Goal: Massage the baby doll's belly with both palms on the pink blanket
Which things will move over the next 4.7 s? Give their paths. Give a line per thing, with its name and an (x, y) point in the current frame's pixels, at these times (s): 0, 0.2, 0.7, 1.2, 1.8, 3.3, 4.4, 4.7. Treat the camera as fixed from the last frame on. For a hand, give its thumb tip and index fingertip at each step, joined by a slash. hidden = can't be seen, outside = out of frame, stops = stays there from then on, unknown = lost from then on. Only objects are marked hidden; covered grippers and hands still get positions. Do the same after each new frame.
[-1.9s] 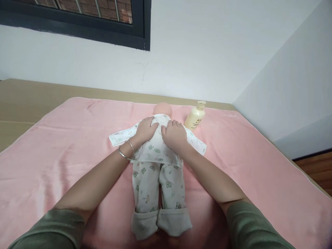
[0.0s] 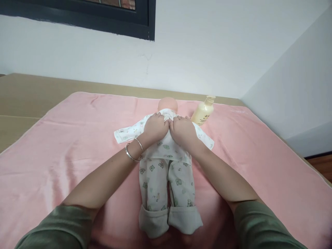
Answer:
right hand: (169, 120)/(173, 122) (167, 121)/(172, 122) (171, 120)/(173, 117) (170, 118)/(171, 115) (166, 123)/(168, 115) (168, 118)/(171, 112) (166, 127)/(171, 120) (172, 117)/(172, 115)

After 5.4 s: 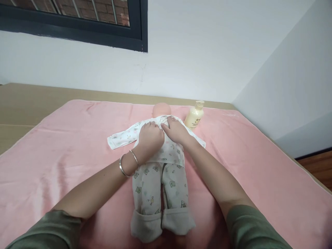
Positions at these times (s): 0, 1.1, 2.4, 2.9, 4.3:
left hand: (160, 130)/(159, 134) (158, 123)/(156, 118) (156, 124)/(158, 121) (160, 129)/(160, 130) (159, 126)/(158, 131)

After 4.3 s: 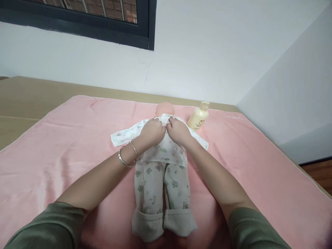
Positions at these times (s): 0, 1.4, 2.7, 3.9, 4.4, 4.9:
left hand: (163, 126)/(161, 130) (159, 121)/(160, 127) (160, 123)/(160, 117) (158, 123)/(162, 122) (159, 122)/(163, 123) (196, 119)/(192, 109)
right hand: (168, 123)/(167, 123) (166, 131)/(167, 131) (164, 126)/(167, 117) (165, 124)/(165, 112) (165, 126)/(162, 117) (214, 99)/(211, 88)

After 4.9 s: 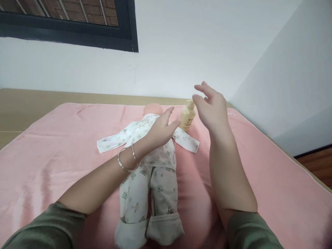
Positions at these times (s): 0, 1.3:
left hand: (177, 118)/(175, 108) (171, 105)/(178, 107)
right hand: (194, 97)/(191, 85) (186, 100)/(183, 104)

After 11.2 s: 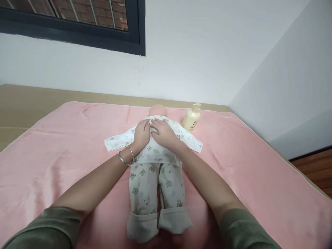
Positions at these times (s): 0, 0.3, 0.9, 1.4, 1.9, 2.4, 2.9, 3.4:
left hand: (148, 123)/(153, 121) (150, 123)/(153, 120) (150, 124)/(153, 121) (149, 125)/(153, 120) (152, 125)/(153, 120) (153, 124)/(156, 123) (152, 126)/(158, 121) (154, 129)/(158, 124)
right hand: (152, 131)/(149, 124) (157, 126)/(158, 119) (154, 131)/(154, 120) (156, 125)/(161, 117) (159, 123)/(159, 116) (156, 128)/(159, 119) (155, 130)/(159, 120) (167, 125)/(165, 119)

